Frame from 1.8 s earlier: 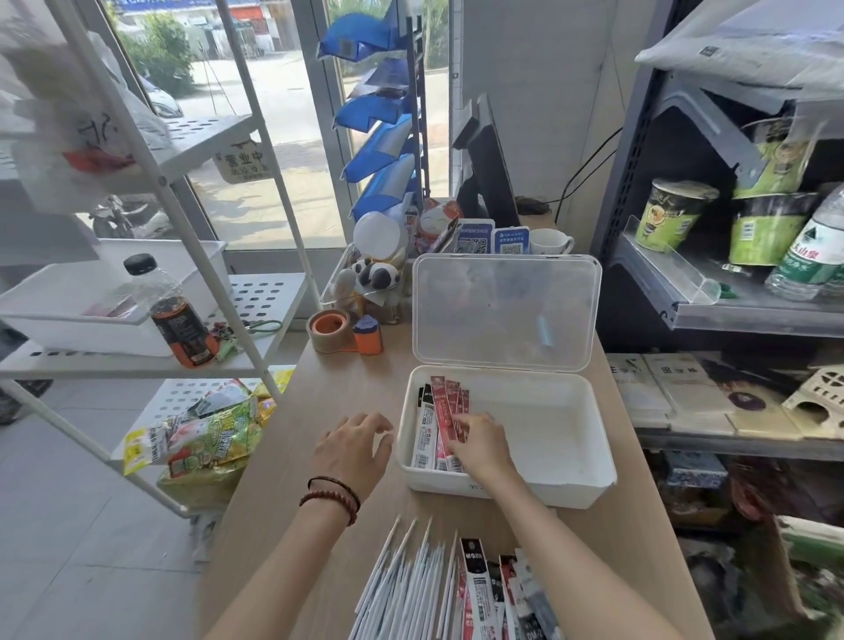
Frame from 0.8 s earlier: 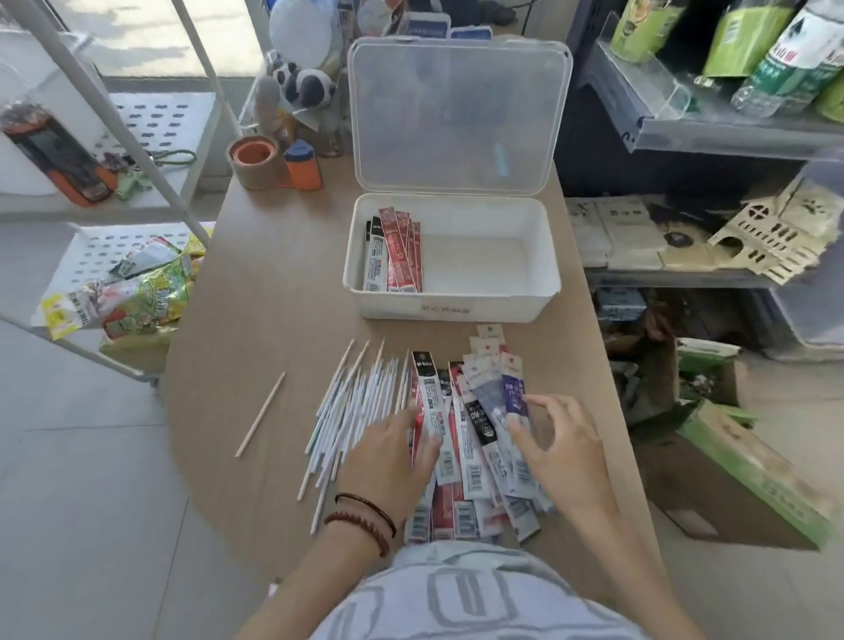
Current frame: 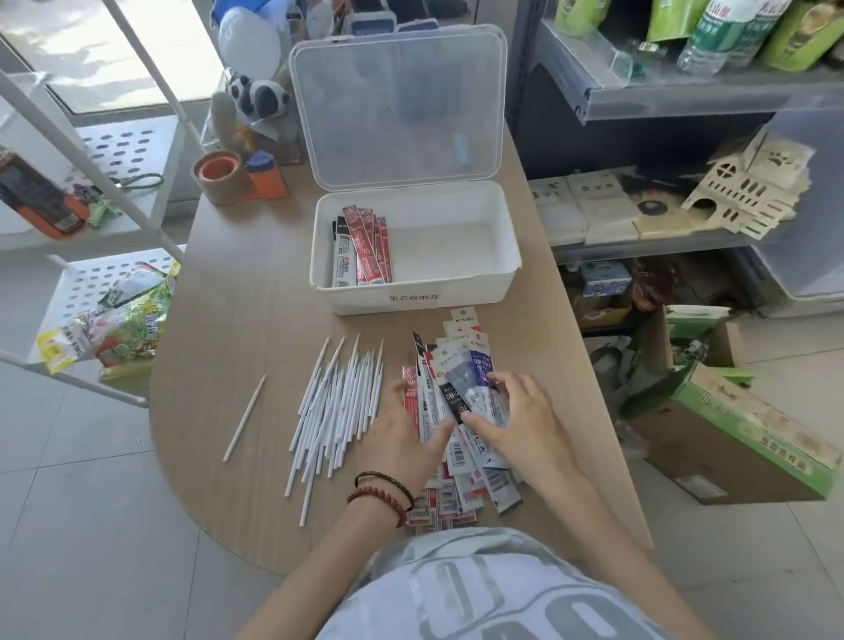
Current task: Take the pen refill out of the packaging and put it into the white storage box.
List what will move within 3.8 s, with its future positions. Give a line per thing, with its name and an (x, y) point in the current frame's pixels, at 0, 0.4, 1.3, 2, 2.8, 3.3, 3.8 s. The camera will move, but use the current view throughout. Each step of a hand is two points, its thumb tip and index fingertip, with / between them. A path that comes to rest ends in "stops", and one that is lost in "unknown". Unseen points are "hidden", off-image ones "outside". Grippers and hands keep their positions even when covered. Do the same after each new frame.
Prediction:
white refill pack with black top: (427, 383) (429, 376) (402, 378) (395, 380) (335, 285) (308, 238) (312, 245)
red refill pack: hidden hidden hidden hidden (370, 263) (360, 219) (357, 214)
red refill pack with barcode: hidden hidden hidden (428, 441) (382, 338) (353, 288) (362, 276)
bunch of assorted wide refill packs: (475, 396) (474, 392) (464, 388) (459, 372) (394, 279) stops
left hand: (459, 417)/(412, 375) (460, 407)/(439, 401) (437, 399)/(403, 379) (426, 407)/(417, 404) (372, 296)/(369, 294) (342, 242)/(334, 238) (346, 241)/(341, 240)
right hand: (462, 410)/(490, 366) (460, 406)/(490, 364) (447, 414)/(484, 361) (433, 409)/(468, 356) (383, 303)/(402, 312) (376, 242)/(384, 244) (381, 231)/(380, 225)

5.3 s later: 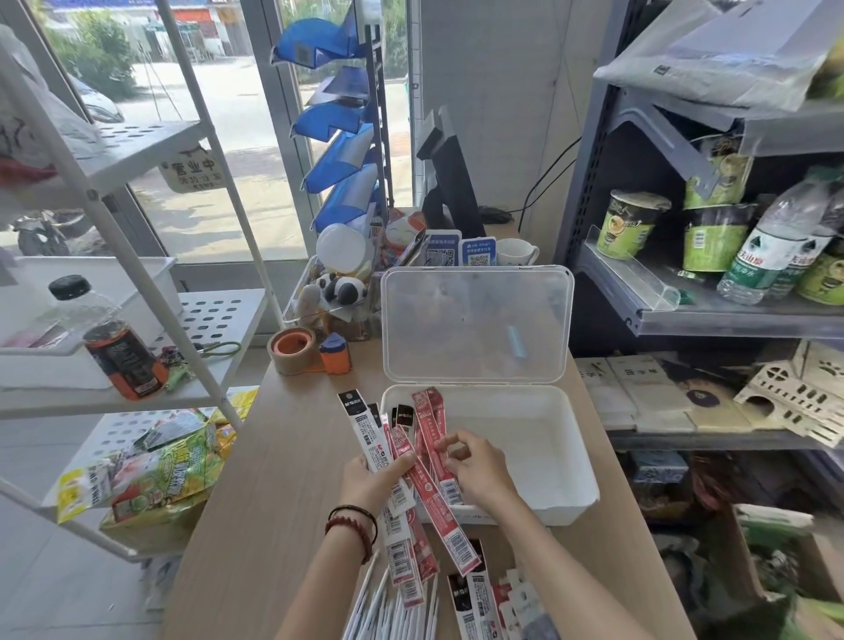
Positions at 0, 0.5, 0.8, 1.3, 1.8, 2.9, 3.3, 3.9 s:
white refill pack with black top: (372, 445) (373, 442) (369, 435) (358, 408) (339, 418) (338, 435) (328, 430) (354, 443)
white refill pack with black top: hidden hidden hidden hidden (354, 415) (358, 432) (348, 430) (372, 446)
red refill pack: (434, 442) (422, 435) (420, 430) hidden hidden hidden hidden hidden
red refill pack with barcode: (433, 499) (434, 498) (430, 498) (418, 461) (440, 446) (428, 450) (422, 450) hidden
red refill pack: hidden hidden hidden hidden (374, 447) (380, 442) (374, 448) (446, 433)
left hand: (417, 455)/(409, 458) (417, 454)/(411, 458) (413, 452)/(406, 455) (402, 418)/(394, 424) (384, 419)/(391, 429) (385, 437)/(376, 441) (370, 437)/(363, 436) (392, 439)/(395, 449)
right hand: (448, 458)/(436, 449) (430, 467)/(434, 446) (432, 460)/(439, 430) (413, 456)/(420, 448) (442, 437)/(439, 436) (438, 458)/(443, 450) (401, 448)/(404, 441) (449, 450)/(458, 434)

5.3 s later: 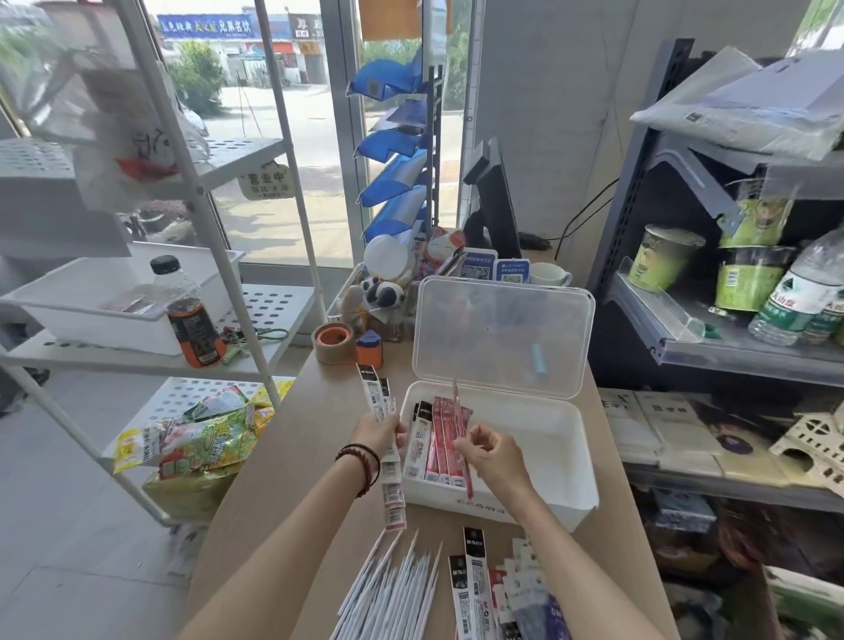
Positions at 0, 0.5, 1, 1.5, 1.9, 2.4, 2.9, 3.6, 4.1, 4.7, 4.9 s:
white refill pack with black top: (378, 409) (380, 389) (373, 400) (403, 414) (395, 413) (384, 415) (383, 405) (382, 405) (380, 407) (394, 396) (374, 399)
white refill pack with black top: hidden hidden hidden hidden hidden hidden hidden (395, 423) (386, 432) (421, 421) (427, 429)
red refill pack: (463, 439) (448, 433) (435, 438) (433, 433) (431, 429) (431, 429) (431, 429) (431, 429) (431, 429) hidden hidden
red refill pack: hidden hidden (395, 433) (433, 423) (453, 433) (449, 438) (449, 424) hidden hidden hidden hidden
red refill pack: hidden hidden hidden hidden (409, 439) (407, 434) (407, 431) (448, 433) (450, 436) (453, 420) (453, 420)
left hand: (397, 416)/(403, 432) (403, 403)/(400, 402) (394, 409)/(392, 409) (423, 412)/(429, 405) (423, 421)/(410, 419) (405, 418)/(400, 416) (410, 417)/(403, 413) (404, 416)/(401, 415) (397, 421)/(393, 415) (407, 406)/(407, 411) (377, 415)/(390, 408)
right hand: (453, 442)/(467, 453) (452, 442)/(451, 432) (440, 452)/(449, 444) (430, 450)/(436, 441) (455, 441)/(458, 435) (451, 445)/(457, 438) (429, 429)/(432, 439) (445, 441)/(454, 429) (438, 439)/(450, 434) (421, 442)/(432, 427) (431, 437)/(430, 418)

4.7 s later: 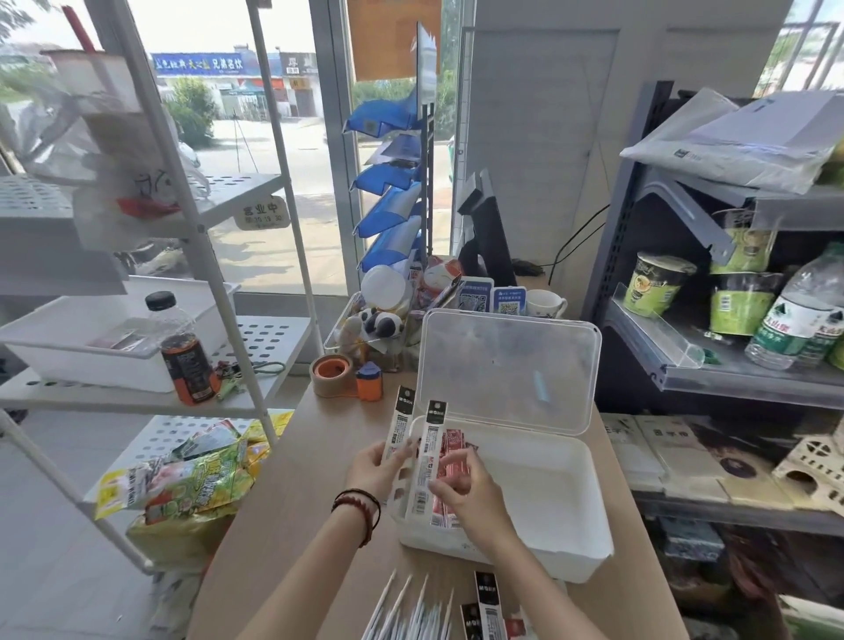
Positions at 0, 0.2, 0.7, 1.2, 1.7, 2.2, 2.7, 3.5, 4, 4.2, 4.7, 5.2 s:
white refill pack with black top: (398, 433) (377, 436) (382, 465) (404, 444) (425, 444) (425, 466) stops
white refill pack with black top: (492, 612) (492, 612) (492, 612) (492, 612) (492, 612) (492, 612) (492, 612) outside outside outside outside outside
left hand: (412, 443)/(412, 449) (381, 453)/(394, 446) (386, 467)/(381, 465) (411, 446)/(405, 447) (421, 445)/(415, 444) (373, 522)/(377, 514) (447, 630)/(447, 617) outside/(505, 638) outside outside outside/(489, 633) outside
right hand: (429, 481)/(439, 465) (438, 474)/(436, 454) (426, 484)/(424, 465) (427, 460)/(426, 460) (431, 469)/(435, 448) (425, 488)/(423, 469) (498, 577)/(495, 556) outside outside outside outside outside

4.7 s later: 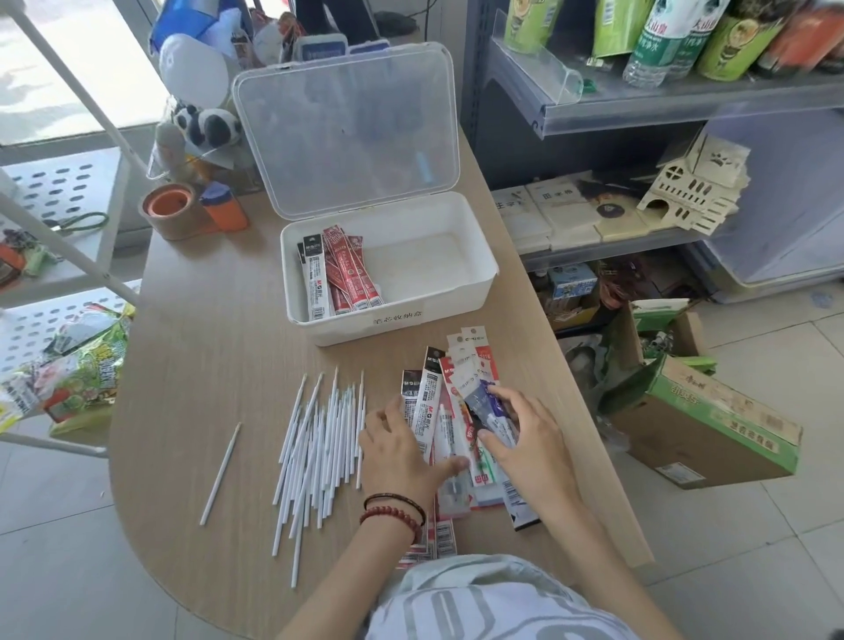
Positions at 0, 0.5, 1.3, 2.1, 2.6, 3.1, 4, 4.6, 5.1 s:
white refill pack with black top: (427, 399) (418, 398) (382, 361) (384, 355) (383, 289) (311, 274) (306, 254) stops
pink translucent refill pack: hidden hidden (363, 360) (369, 390) (339, 385) (269, 332) (306, 327) (330, 284) (414, 232)
red refill pack with barcode: hidden hidden (377, 461) (401, 473) (377, 460) (319, 405) (333, 407) (331, 373) (362, 292)
bunch of red and black refill packs: (422, 482) (401, 454) (349, 442) (366, 470) (342, 461) (290, 409) (287, 381) (290, 345) (331, 281)
left hand: (469, 451)/(398, 392) (416, 438)/(393, 398) (385, 388)/(377, 367) (395, 400)/(382, 372) (361, 393)/(348, 365) (300, 344)/(282, 325) (326, 335)/(309, 324) (329, 321)/(332, 320) (361, 256)/(364, 261)
right hand: (480, 431)/(490, 385) (481, 431)/(490, 385) (391, 370)/(395, 363) (382, 366)/(409, 339) (384, 304)/(383, 305) (316, 275)/(313, 252) (287, 309)/(295, 300) (319, 264)/(330, 264) (414, 208)/(416, 213)

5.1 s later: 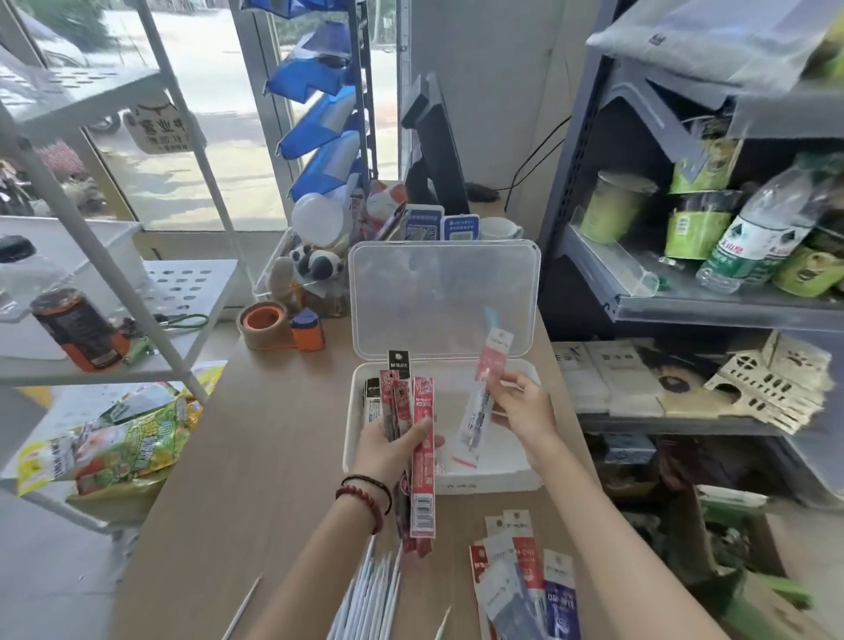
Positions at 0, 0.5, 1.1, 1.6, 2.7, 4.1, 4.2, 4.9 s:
pink translucent refill pack: (481, 397) (485, 412) (471, 421) (453, 426) stops
red refill pack with barcode: (422, 457) (430, 443) (432, 445) (429, 435) (423, 417) (407, 398) stops
bunch of red and black refill packs: (398, 449) (408, 438) (408, 441) (404, 434) (370, 433) (363, 425) (363, 422) (386, 415)
left hand: (430, 420)/(429, 422) (436, 409)/(434, 407) (437, 414)/(432, 409) (430, 402)/(422, 398) (381, 415)/(373, 407) (347, 392)/(378, 408) (346, 396)/(380, 416) (390, 415)/(388, 402)
right hand: (487, 376)/(487, 378) (484, 412)/(493, 400) (482, 431)/(471, 404) (415, 452)/(432, 410) (413, 428)/(428, 395) (361, 454)/(384, 432) (364, 453)/(387, 433) (384, 435)/(390, 437)

